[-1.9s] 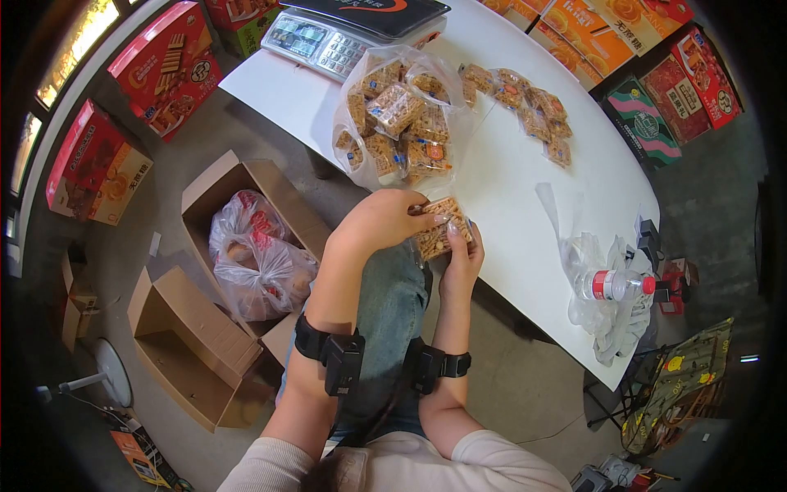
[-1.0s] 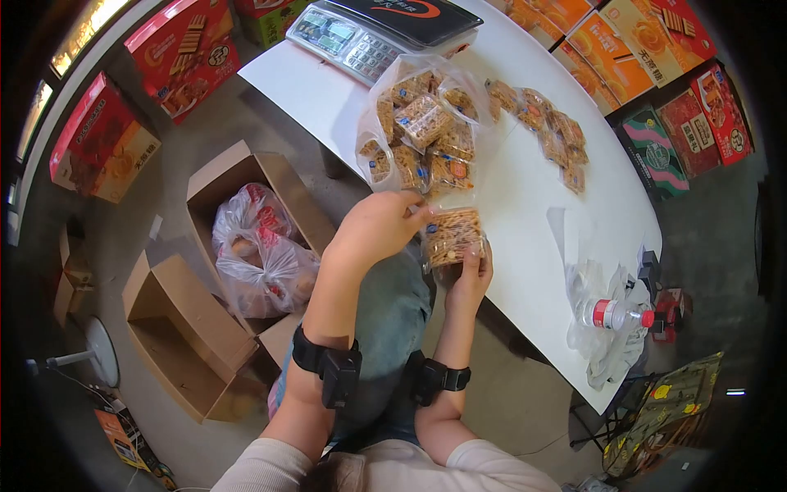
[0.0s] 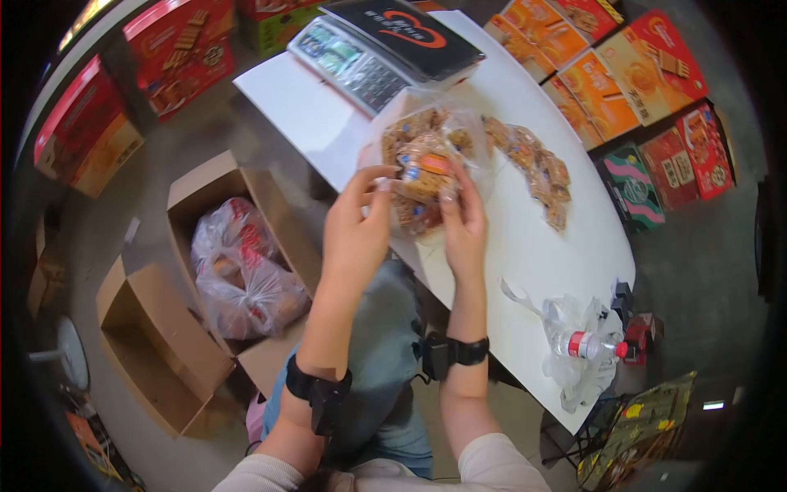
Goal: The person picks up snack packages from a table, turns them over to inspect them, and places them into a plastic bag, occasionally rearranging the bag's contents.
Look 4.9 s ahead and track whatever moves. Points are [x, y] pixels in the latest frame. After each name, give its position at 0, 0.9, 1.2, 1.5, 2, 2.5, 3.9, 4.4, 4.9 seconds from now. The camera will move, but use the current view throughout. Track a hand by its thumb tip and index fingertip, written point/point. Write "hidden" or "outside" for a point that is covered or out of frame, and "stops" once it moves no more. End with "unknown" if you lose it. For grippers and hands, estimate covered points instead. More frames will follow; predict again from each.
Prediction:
wrapped golden snack packet: [425, 176] [403, 145] stops
wrapped golden snack packet: [556, 215] [556, 214] [553, 214] [530, 232] [482, 307] [476, 326] [469, 281] [445, 293] [470, 314]
left hand: [385, 189]/[389, 175] [390, 191]/[389, 176] [390, 180]/[390, 174] [411, 188]/[410, 182] [439, 208]/[435, 198] [445, 215]/[441, 207] [460, 236]/[449, 251] [463, 306]/[440, 291] [467, 339]/[459, 315]
right hand: [443, 193]/[451, 164] [543, 211]/[567, 205] [528, 223]/[549, 208] [506, 260]/[535, 233] [451, 339]/[485, 314] [468, 341]/[492, 322] [501, 311]/[510, 285] [492, 300]/[469, 288] [531, 317]/[484, 296]

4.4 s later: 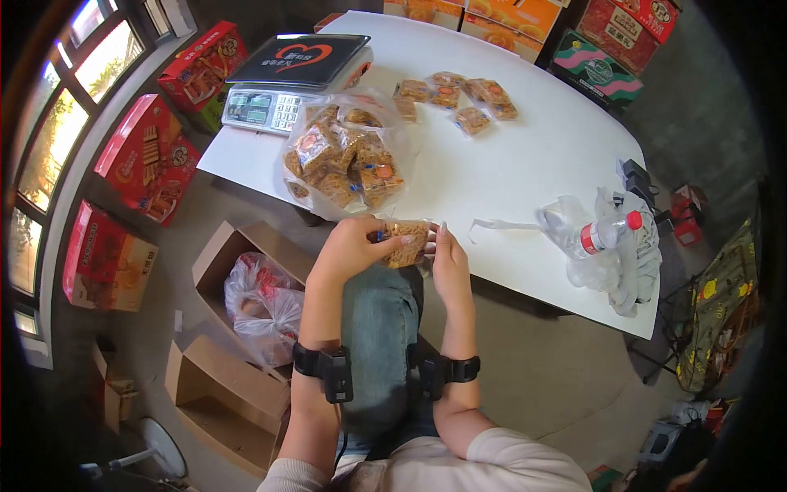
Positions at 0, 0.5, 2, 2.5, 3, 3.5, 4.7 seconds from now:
wrapped golden snack packet: [403, 242] [425, 252] [417, 243] [407, 249] [405, 252] [403, 249] [399, 250]
left hand: [402, 242]/[382, 240] [412, 269]/[395, 250] [398, 252]/[380, 253] [394, 265]/[387, 257] [396, 262]/[388, 254] [398, 269]/[390, 254] [393, 263]/[389, 258]
right hand: [443, 228]/[428, 229] [480, 224]/[426, 227] [443, 230]/[427, 236] [428, 235]/[417, 233] [424, 240]/[415, 231] [426, 238]/[414, 230] [427, 231]/[408, 231]

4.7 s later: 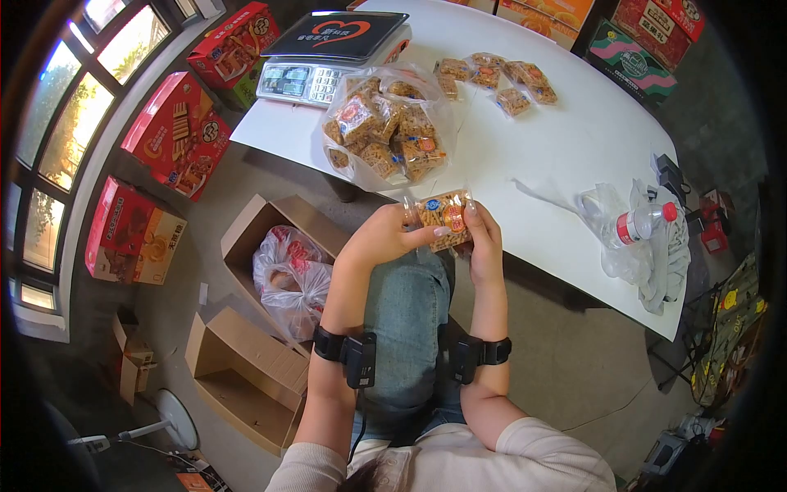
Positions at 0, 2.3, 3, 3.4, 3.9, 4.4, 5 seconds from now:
wrapped golden snack packet: [444, 220] [457, 212] [476, 189] [456, 176] [356, 89] stops
clear plastic bag of snack packets: [387, 130] [387, 130] [387, 130] [380, 122] [384, 105] [381, 106] [379, 117]
left hand: [436, 235]/[431, 230] [438, 208]/[440, 197] [343, 137]/[328, 162] [366, 149]/[355, 168] [348, 128]/[350, 142] [351, 130]/[351, 147] [340, 126]/[341, 146]
right hand: [473, 203]/[453, 203] [463, 243]/[472, 212] [484, 195]/[484, 187] [447, 187]/[471, 154] [373, 126]/[353, 110] [380, 129]/[367, 102] [495, 110]/[503, 88]

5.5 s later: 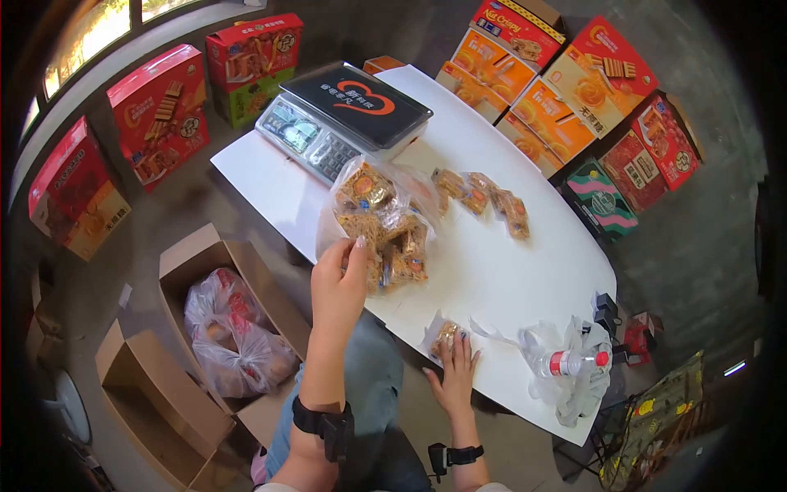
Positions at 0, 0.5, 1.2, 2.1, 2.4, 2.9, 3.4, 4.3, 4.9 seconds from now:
wrapped golden snack packet: [446, 337] [509, 341] [487, 355] [488, 369] [470, 364] [475, 335] [482, 349] [479, 363] [474, 335]
left hand: [359, 246]/[363, 256] [382, 275]/[396, 258] [464, 359]/[458, 333] [406, 305]/[436, 298] [433, 342]/[461, 336] [437, 354]/[460, 344] [440, 341]/[460, 341] [387, 291]/[413, 315] [361, 287]/[338, 276]
right hand: [430, 369]/[444, 340] [524, 358]/[514, 336] [514, 376]/[483, 354] [488, 397]/[465, 392] [479, 402]/[455, 360] [490, 370]/[458, 343] [491, 362]/[473, 348] [468, 381]/[488, 349] [483, 345]/[474, 342]

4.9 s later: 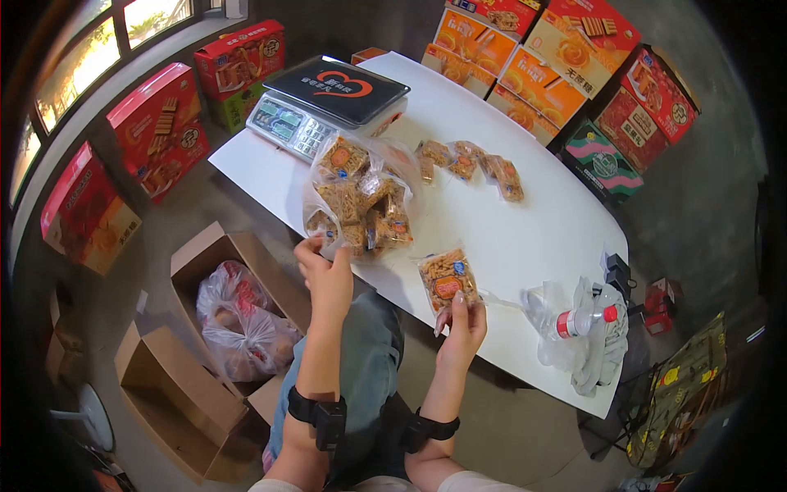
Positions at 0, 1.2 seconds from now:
wrapped golden snack packet: [448, 280] [330, 170]
left hand: [339, 247]/[318, 239] [315, 228]/[324, 205]
right hand: [463, 294]/[456, 293] [389, 178]/[399, 150]

